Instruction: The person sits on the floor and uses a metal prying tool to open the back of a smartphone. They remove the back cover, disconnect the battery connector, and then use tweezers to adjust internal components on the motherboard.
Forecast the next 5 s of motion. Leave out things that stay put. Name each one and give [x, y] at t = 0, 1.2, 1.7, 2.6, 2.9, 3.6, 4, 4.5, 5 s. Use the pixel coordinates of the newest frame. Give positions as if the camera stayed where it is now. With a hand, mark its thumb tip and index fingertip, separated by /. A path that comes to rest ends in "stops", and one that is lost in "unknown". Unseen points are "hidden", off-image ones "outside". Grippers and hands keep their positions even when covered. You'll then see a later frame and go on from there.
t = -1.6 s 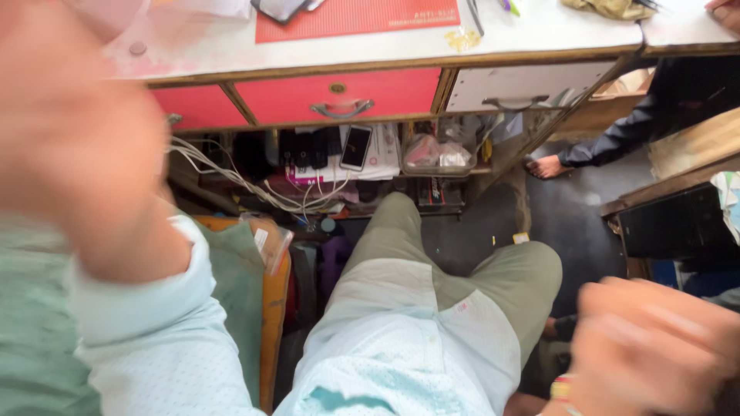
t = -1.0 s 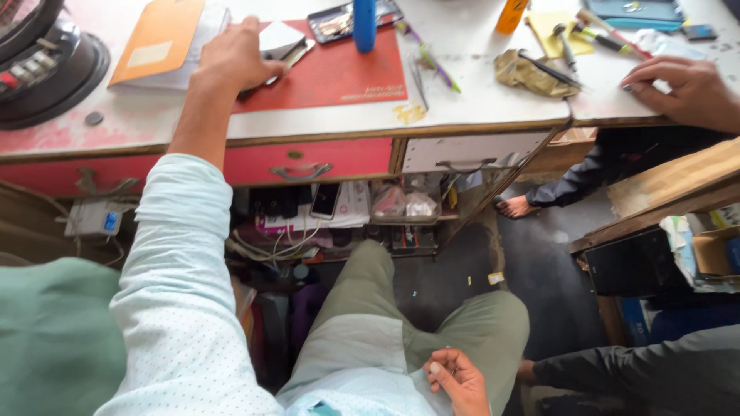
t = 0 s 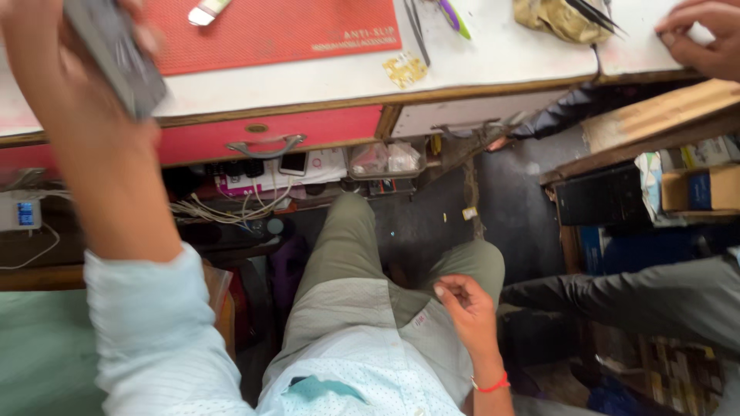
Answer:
black smartphone without back cover: [113, 52] [268, 268] [266, 257] [388, 334] [370, 357] [368, 371] [365, 368] stops
small thin metal prying blade: hidden outside outside [455, 350] [401, 367] [386, 377] [383, 378] [387, 379] [388, 373]
left hand: outside [230, 249]/[301, 232] [224, 243]/[290, 215] [389, 320]/[391, 257] [368, 333]/[369, 279] [372, 353]/[360, 306] [367, 349]/[354, 301] [373, 355]/[350, 305] [374, 357]/[347, 305]
right hand: [440, 292]/[442, 282] outside outside [459, 356]/[452, 352] [411, 369]/[403, 368] [393, 384]/[393, 380] [388, 386]/[391, 381] [389, 388]/[393, 386] [391, 380]/[394, 381]

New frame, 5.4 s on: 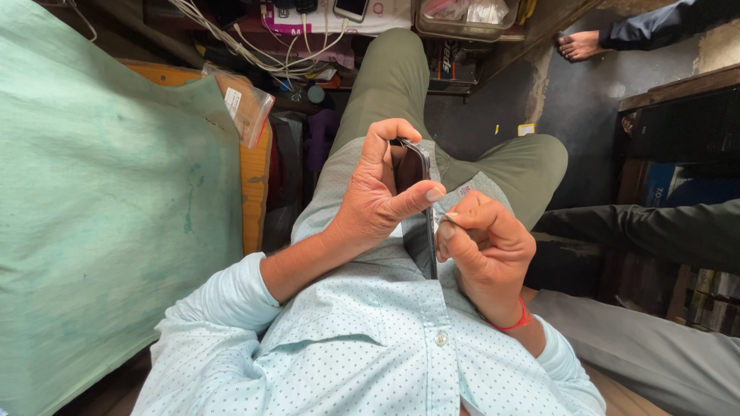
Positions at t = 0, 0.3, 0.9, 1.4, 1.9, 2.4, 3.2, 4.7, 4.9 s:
black smartphone without back cover: [419, 209] [417, 210] [421, 212] [425, 216] [428, 220] [427, 222] [427, 223] stops
small thin metal prying blade: [445, 216] [443, 215] [449, 218] [446, 221] [446, 226] [444, 224] [459, 225] [463, 215] [455, 216]
left hand: [438, 192]/[416, 137] [436, 193]/[416, 137] [439, 204]/[414, 144] [439, 206]/[417, 148] [445, 214]/[419, 153] [443, 214]/[420, 157] [436, 214]/[422, 156] stops
right hand: [448, 228]/[451, 223] [449, 225]/[450, 221] [451, 234]/[450, 226] [450, 239]/[449, 222] [449, 239]/[451, 230] [449, 237]/[447, 232] [466, 233]/[463, 220] [473, 225]/[474, 204] [471, 226]/[478, 194]

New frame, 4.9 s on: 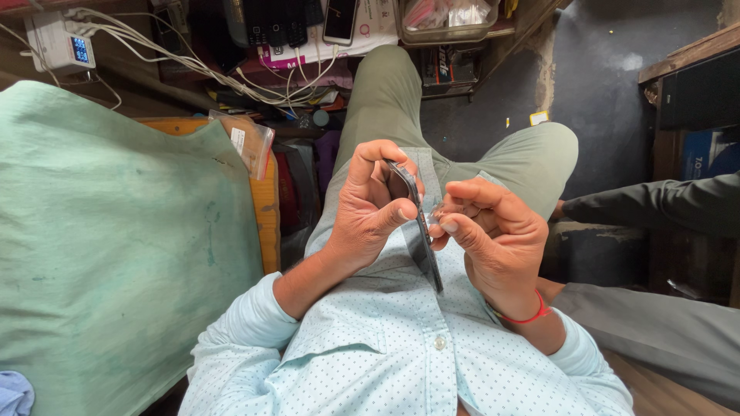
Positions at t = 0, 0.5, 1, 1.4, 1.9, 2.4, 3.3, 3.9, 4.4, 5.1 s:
black smartphone without back cover: [415, 225] [416, 226] [418, 229] [418, 228] [418, 228] [420, 229] [422, 229] [427, 229] stops
small thin metal prying blade: [438, 214] [441, 213] [443, 209] [442, 209] [443, 211] [439, 212] [433, 214] [443, 216] [452, 221] [452, 217]
left hand: [411, 214]/[401, 157] [412, 214]/[402, 159] [415, 218]/[403, 161] [417, 220]/[404, 162] [417, 219]/[405, 162] [418, 222]/[407, 162] [415, 215]/[415, 164] [429, 213]/[434, 168] [443, 215]/[451, 163] [444, 214]/[449, 159]
right hand: [455, 222]/[458, 189] [453, 222]/[453, 203] [450, 216]/[454, 210] [448, 216]/[453, 210] [441, 221]/[452, 192] [448, 219]/[444, 205] [446, 216]/[437, 210] [457, 217]/[450, 217] [467, 222]/[459, 223] [460, 221]/[456, 218]

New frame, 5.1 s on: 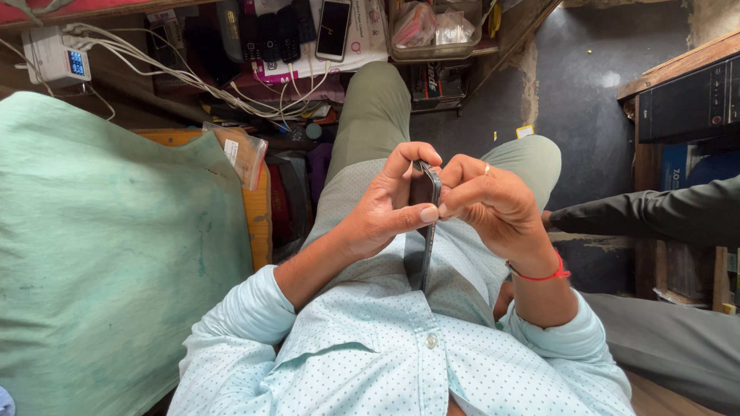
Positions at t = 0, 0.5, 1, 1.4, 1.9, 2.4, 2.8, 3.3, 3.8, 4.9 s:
black smartphone without back cover: [422, 225] [426, 226] [423, 220] [397, 198] [399, 200] [397, 200] [395, 197] [386, 195] [385, 197] [394, 195]
left hand: [433, 211]/[437, 159] [437, 207]/[456, 155] [434, 196]/[444, 146] [414, 200]/[392, 143] [414, 196]/[393, 156] [412, 189]/[395, 152] [403, 188]/[388, 153] [387, 179]/[368, 144] [393, 184]/[376, 144] [405, 184]/[391, 145]
right hand: [449, 216]/[445, 214] [451, 213]/[449, 213] [456, 198]/[452, 193] [455, 180]/[447, 179] [428, 197]/[425, 202] [434, 184]/[424, 190] [431, 183]/[422, 188] [422, 184]/[418, 188] [417, 188]/[419, 193] [429, 187]/[424, 192]

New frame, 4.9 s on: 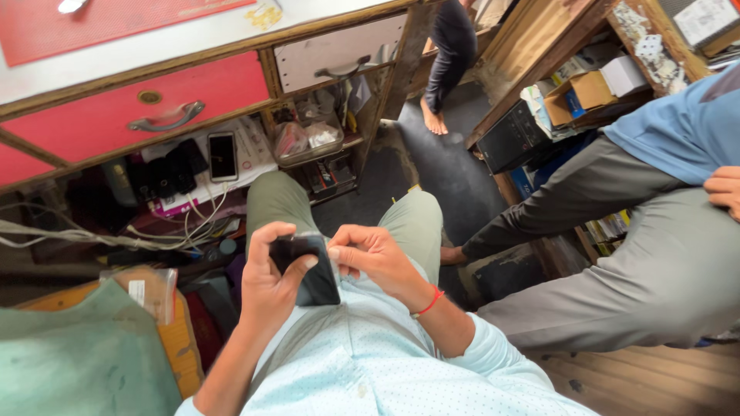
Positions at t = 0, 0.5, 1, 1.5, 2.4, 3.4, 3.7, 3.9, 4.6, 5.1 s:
black smartphone without back cover: [308, 269] [316, 274] [314, 279] [315, 280] [325, 282] [295, 293] [304, 293] [305, 291] stops
small thin metal prying blade: hidden [331, 251] [326, 260] hidden hidden [343, 277] [345, 272] [339, 280] [331, 270] [332, 277]
left hand: [315, 257]/[292, 230] [310, 249]/[296, 218] [305, 257]/[295, 222] [299, 249]/[301, 215] [315, 246]/[318, 216] [295, 280]/[265, 235] [311, 285]/[272, 247] [308, 281]/[275, 246] [309, 270]/[275, 240] [309, 273]/[273, 244]
right hand: [333, 252]/[331, 257] [342, 250]/[334, 250] [336, 261]/[331, 263] [323, 261]/[309, 252] [340, 248]/[333, 257] [354, 269]/[344, 239] [347, 275]/[338, 261] [349, 275]/[339, 268] [337, 277]/[334, 272] [338, 286]/[337, 281]

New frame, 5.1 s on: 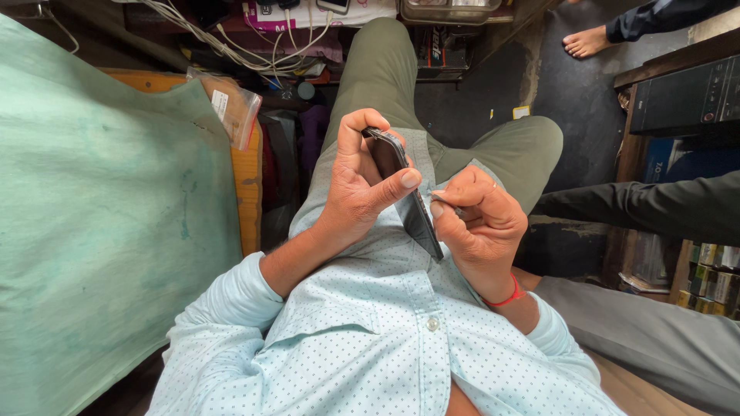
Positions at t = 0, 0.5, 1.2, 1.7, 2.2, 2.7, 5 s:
black smartphone without back cover: [405, 193] [405, 193] [408, 197] [401, 196] [400, 192] [417, 184] [497, 133]
left hand: [414, 179]/[385, 124] [415, 181]/[384, 125] [420, 186]/[389, 129] [404, 170]/[376, 123] [399, 165]/[374, 121] [429, 169]/[408, 120] unknown
right hand: [436, 207]/[441, 202] [435, 207]/[440, 201] [436, 207]/[440, 204] [452, 190]/[463, 175] [454, 186]/[449, 170] [416, 226]/[425, 202] [498, 124]/[505, 107]

